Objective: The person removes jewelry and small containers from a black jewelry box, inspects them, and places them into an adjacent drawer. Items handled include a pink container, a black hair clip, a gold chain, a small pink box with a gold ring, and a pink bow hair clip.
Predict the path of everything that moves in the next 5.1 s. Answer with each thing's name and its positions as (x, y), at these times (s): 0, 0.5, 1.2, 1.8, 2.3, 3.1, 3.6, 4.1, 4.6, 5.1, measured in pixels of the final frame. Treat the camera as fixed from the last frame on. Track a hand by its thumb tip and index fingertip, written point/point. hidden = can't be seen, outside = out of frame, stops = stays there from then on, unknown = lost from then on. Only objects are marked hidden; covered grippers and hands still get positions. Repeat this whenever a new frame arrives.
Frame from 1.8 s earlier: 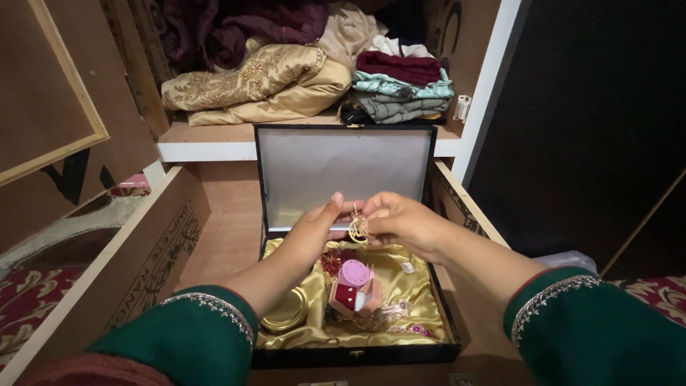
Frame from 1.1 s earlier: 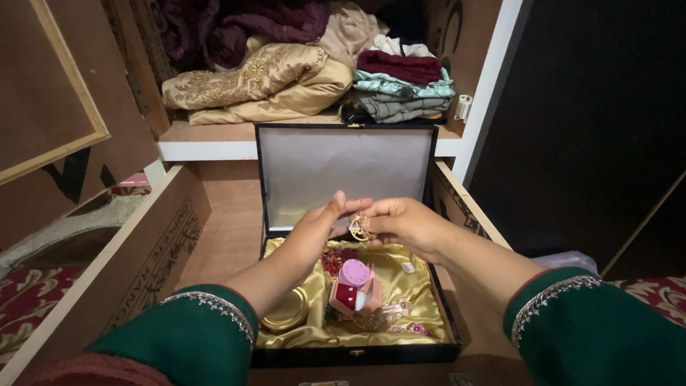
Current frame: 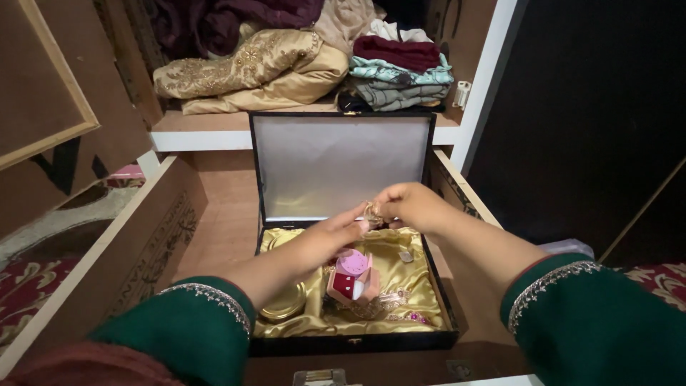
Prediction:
round gold pendant: (372, 214) (369, 271) (369, 270) (362, 242) (354, 224) stops
square peach-pink ring box: (352, 285) (352, 285) (345, 269) (344, 246) (350, 227) (356, 219) stops
left hand: (364, 225)/(366, 201) (345, 244)/(344, 258) (350, 242)/(350, 255) (340, 242)/(339, 242) (346, 231)/(347, 226) (346, 235)/(342, 217) (347, 233)/(343, 216) (347, 235)/(347, 217) (348, 235)/(346, 217) (348, 234)/(341, 215)
right hand: (381, 212)/(375, 208) (374, 270)/(366, 271) (371, 268)/(368, 270) (365, 235)/(362, 236) (359, 220)/(355, 219) (365, 224)/(362, 220) (373, 214)/(366, 216) (367, 213)/(365, 214) (371, 214)/(369, 215) (365, 223)/(366, 218)

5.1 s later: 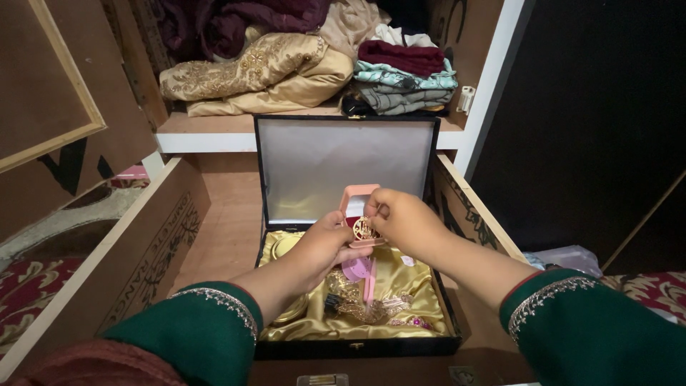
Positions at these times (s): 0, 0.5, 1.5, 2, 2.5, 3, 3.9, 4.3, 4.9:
square peach-pink ring box: (361, 221) (361, 219) (358, 221) (361, 227) (374, 226) stops
left hand: (352, 236)/(345, 218) (354, 223)/(353, 213) (337, 212)/(348, 211) (338, 216)/(352, 213) (370, 265)/(355, 209) (364, 251)/(352, 207) (369, 254)/(358, 210) (367, 250)/(356, 209) (364, 244)/(356, 208)
right hand: (370, 225)/(370, 220) (378, 206)/(371, 207) (371, 193)/(370, 187) (371, 197)/(365, 194) (377, 193)/(370, 188) (379, 196)/(370, 190) (380, 193)/(369, 190) (373, 197)/(363, 193) (369, 198)/(358, 193)

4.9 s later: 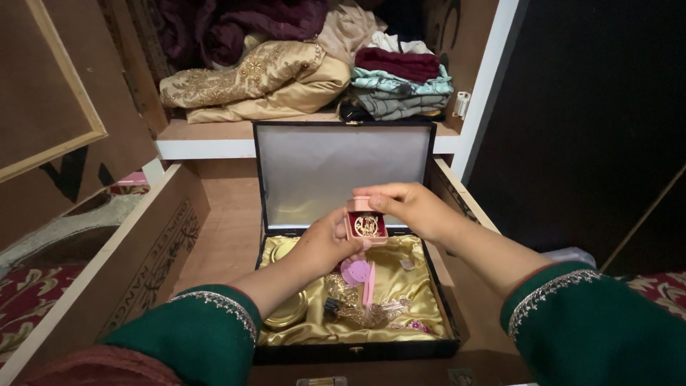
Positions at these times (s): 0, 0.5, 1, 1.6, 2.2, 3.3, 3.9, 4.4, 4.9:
square peach-pink ring box: (367, 221) (361, 218) (359, 214) (400, 188) (685, 176) (582, 317) (590, 323) (590, 323) hidden
left hand: (361, 244)/(352, 210) (360, 232)/(358, 226) (354, 229)/(349, 211) (371, 235)/(357, 179) (576, 233)/(578, 204) (596, 271)/(587, 273) (599, 270)/(592, 271) (559, 259)/(557, 247) (420, 248)/(422, 231)
right hand: (364, 199)/(354, 194) (361, 213)/(350, 196) (364, 203)/(353, 189) (391, 177)/(394, 178) (621, 152)/(605, 163) (568, 304)/(575, 295) (559, 285)/(561, 282) (569, 184)/(558, 184) (441, 188)/(437, 187)

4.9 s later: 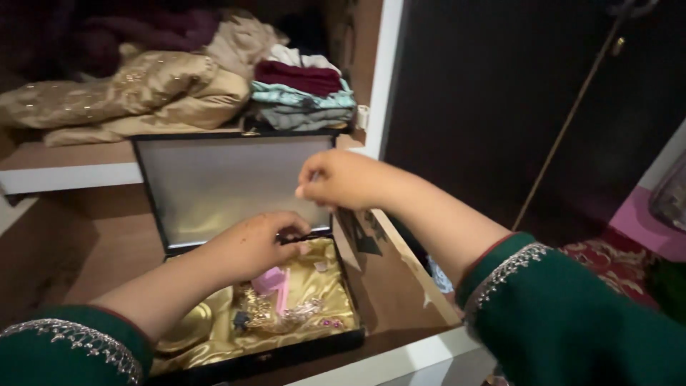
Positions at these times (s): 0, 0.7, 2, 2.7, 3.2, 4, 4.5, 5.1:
round pink container: (267, 281) (267, 281) (266, 290) (253, 276) (244, 265) (239, 263) (238, 267) (244, 267)
left hand: (299, 253)/(303, 237) (229, 309)/(235, 291) (232, 358)/(231, 348) (270, 292)/(270, 292) (246, 288)/(233, 230) (229, 291)/(223, 248) (234, 289)/(230, 239) (242, 290)/(239, 244)
right hand: (305, 193)/(306, 193) (236, 285)/(245, 275) (274, 283)/(261, 282) (282, 268)/(274, 276) (225, 276)/(239, 261) (226, 251)/(228, 240) (237, 243)/(229, 233) (229, 258)/(226, 241)

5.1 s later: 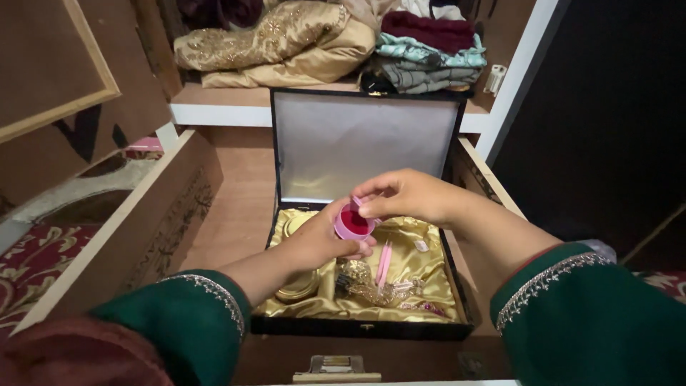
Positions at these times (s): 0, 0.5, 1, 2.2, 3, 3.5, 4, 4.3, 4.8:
round pink container: (355, 221) (357, 220) (352, 214) (353, 208) (391, 156) (579, 142) (652, 232) (609, 270) (583, 284)
left hand: (364, 245)/(362, 200) (365, 245)/(369, 217) (373, 247)/(358, 198) (367, 238)/(352, 198) (371, 207)/(367, 183) (505, 202)/(492, 185) (605, 252)/(599, 244) (609, 268)/(600, 262) (617, 256)/(613, 253)
right hand: (362, 213)/(355, 195) (357, 228)/(355, 198) (355, 224)/(352, 193) (352, 222)/(349, 187) (369, 172)/(373, 146) (530, 160)/(527, 123) (626, 232)/(633, 219) (589, 283)/(591, 271) (577, 294)/(574, 286)

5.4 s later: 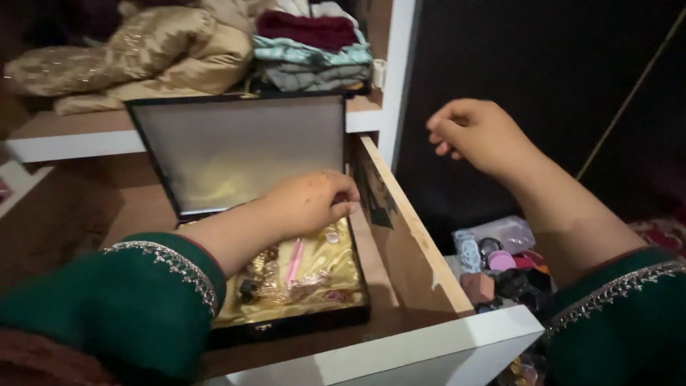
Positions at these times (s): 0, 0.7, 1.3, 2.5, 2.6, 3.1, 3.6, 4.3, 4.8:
ornate rose-gold hair clip: (311, 283) (311, 283) hidden (296, 298) (285, 291) (268, 262) (270, 256) (253, 228) (297, 172)
left hand: (351, 208)/(350, 202) (250, 272)/(253, 261) (237, 326)/(243, 311) (235, 325)/(244, 313) (241, 311)/(244, 303) (243, 263)/(243, 257) (240, 245)/(244, 257) (229, 237)/(235, 247) (257, 210)/(258, 197)
right hand: (439, 126)/(433, 128) (270, 247)/(277, 243) (304, 300)/(298, 308) (309, 299)/(299, 308) (294, 290)/(288, 294) (248, 255)/(253, 251) (252, 244)/(251, 241) (259, 223)/(258, 215) (306, 153)/(305, 150)

